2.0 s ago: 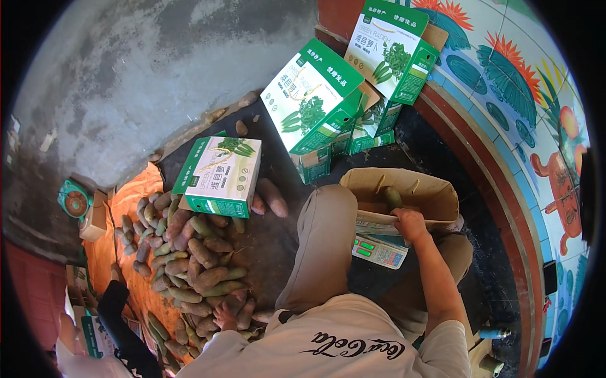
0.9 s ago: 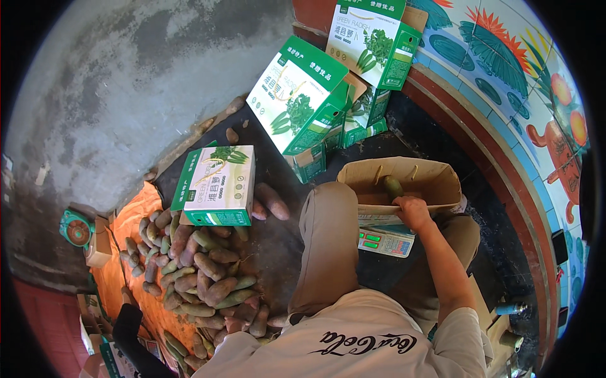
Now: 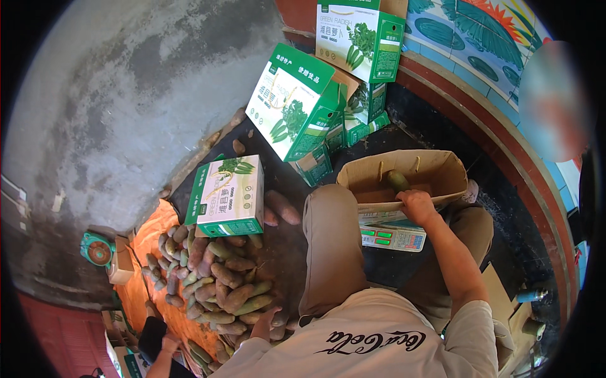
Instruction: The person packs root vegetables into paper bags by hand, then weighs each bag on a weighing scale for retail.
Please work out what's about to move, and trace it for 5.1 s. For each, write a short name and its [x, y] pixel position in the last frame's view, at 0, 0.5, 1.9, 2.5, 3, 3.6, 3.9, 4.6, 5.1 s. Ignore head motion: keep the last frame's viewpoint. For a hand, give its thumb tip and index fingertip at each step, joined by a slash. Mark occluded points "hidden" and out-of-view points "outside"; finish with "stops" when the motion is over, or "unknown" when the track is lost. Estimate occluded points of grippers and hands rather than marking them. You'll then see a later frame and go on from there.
small green radish: [398, 180] [398, 180] [398, 180] [398, 180] [401, 182] hidden hidden [422, 190] [422, 190]
dark reddish-brown radish: [278, 323] [270, 219] [384, 180] [384, 184] [384, 184] [384, 184] [384, 184] [384, 184] [402, 199]
left hand: [280, 312]/[275, 315] [267, 237]/[266, 233] [389, 194]/[387, 165] [370, 157]/[368, 147] [364, 152]/[365, 146] [374, 160]/[373, 153] [374, 159]/[374, 152] [375, 156]/[374, 151] [375, 153]/[374, 148]
right hand: [405, 207]/[402, 201] [402, 207]/[401, 204] [398, 204]/[395, 203] [401, 207]/[399, 205] [408, 189]/[409, 186] [400, 179]/[396, 174] [408, 184]/[405, 172] [420, 177]/[422, 165] [397, 189]/[403, 181]

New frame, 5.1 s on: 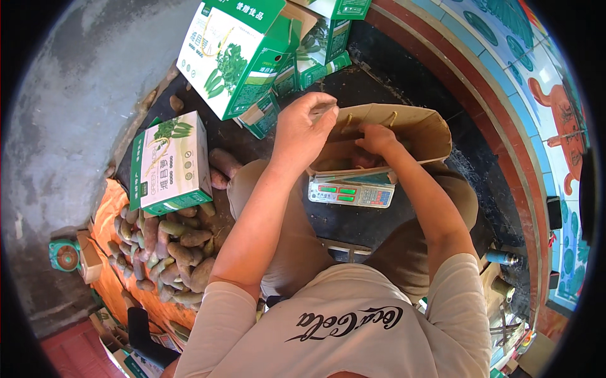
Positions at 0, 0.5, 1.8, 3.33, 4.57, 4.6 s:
dark reddish-brown radish: [365, 155] [375, 139] stops
long muddy brown radish: hidden [168, 266] [184, 252] [206, 180] hidden hidden
left hand: [335, 110]/[334, 103] [337, 91]/[337, 93] [202, 262]/[188, 267] [201, 196]/[198, 183] [246, 162]/[237, 149] [230, 169]/[220, 157]
right hand: [359, 142]/[365, 132] [370, 173]/[367, 162] [373, 169]/[375, 163] [358, 172]/[363, 166] stops

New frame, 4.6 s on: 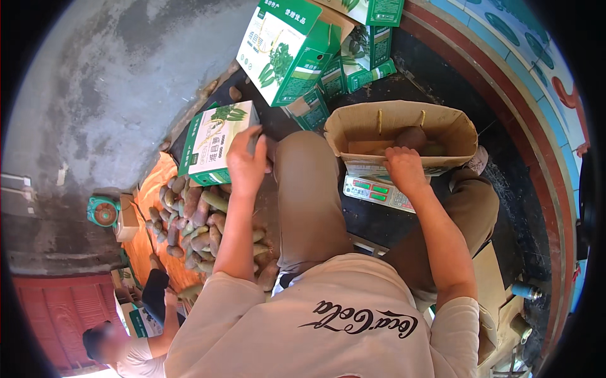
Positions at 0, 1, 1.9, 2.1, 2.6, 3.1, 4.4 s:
stout brown radish: hidden [274, 276] [275, 281] [279, 276] [281, 275] [264, 228] [371, 139]
left hand: [267, 140]/[260, 129] [284, 291]/[275, 277] [280, 292]/[264, 281] [281, 288]/[264, 278] [290, 283]/[272, 280] [268, 230]/[266, 233] [373, 147]/[369, 120]

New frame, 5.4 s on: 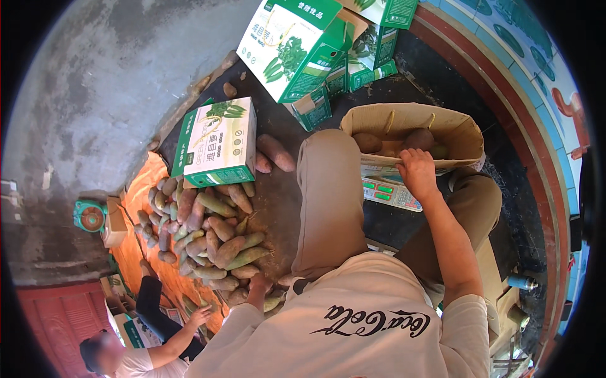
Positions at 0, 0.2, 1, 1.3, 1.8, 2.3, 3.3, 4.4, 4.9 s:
long green radish with thin root: hidden hidden hidden [269, 263] [246, 131] [369, 130] [405, 132] stops
left hand: [272, 278]/[267, 273] [280, 292]/[276, 290] [275, 301]/[272, 292] [277, 264]/[265, 255] [261, 141]/[234, 126] [391, 124]/[386, 109] [271, 282]/[265, 276] [297, 312]/[296, 297] [285, 300]/[277, 291]

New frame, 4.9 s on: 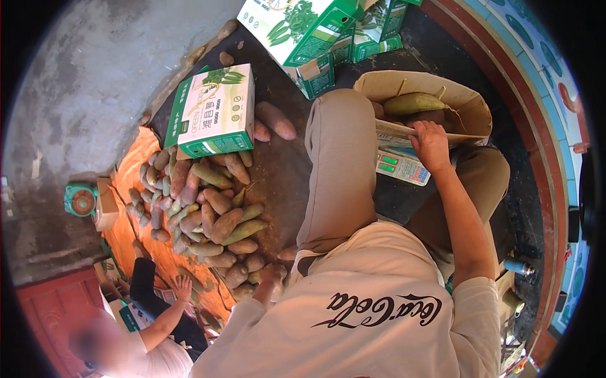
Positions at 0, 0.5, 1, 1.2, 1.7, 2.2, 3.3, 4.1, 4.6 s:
large orange-brown radish: [273, 275] [264, 221] [240, 96] [315, 60] [404, 115] [422, 112] stops
left hand: [284, 275]/[276, 266] [265, 219]/[252, 213] [223, 108]/[201, 99] [307, 59]/[281, 38] [423, 106]/[421, 79] [360, 73]/[363, 58] [347, 73]/[350, 69] [352, 72]/[352, 70] [357, 72]/[352, 67]
right hand: [414, 138]/[417, 130] [412, 141]/[416, 133] [411, 150]/[410, 140] [410, 152]/[409, 135] [409, 154]/[406, 134] [407, 155]/[409, 137] [467, 142]/[470, 133] [463, 145]/[466, 137] [467, 139]/[469, 134]

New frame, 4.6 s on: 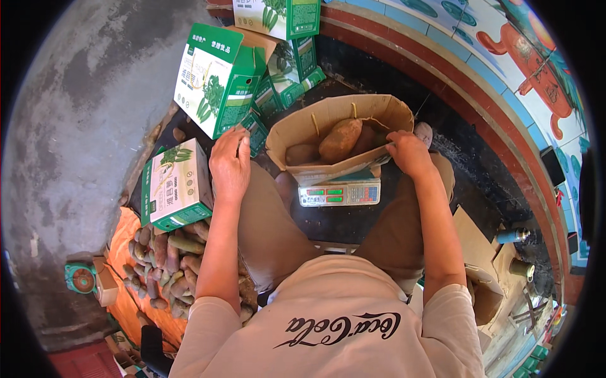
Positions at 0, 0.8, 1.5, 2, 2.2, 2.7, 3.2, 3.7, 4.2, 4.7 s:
left hand: [247, 138]/[245, 134] [247, 136]/[244, 134] [248, 135]/[246, 133] [257, 137]/[253, 134] [260, 139]/[255, 135] [264, 143]/[260, 140] unknown

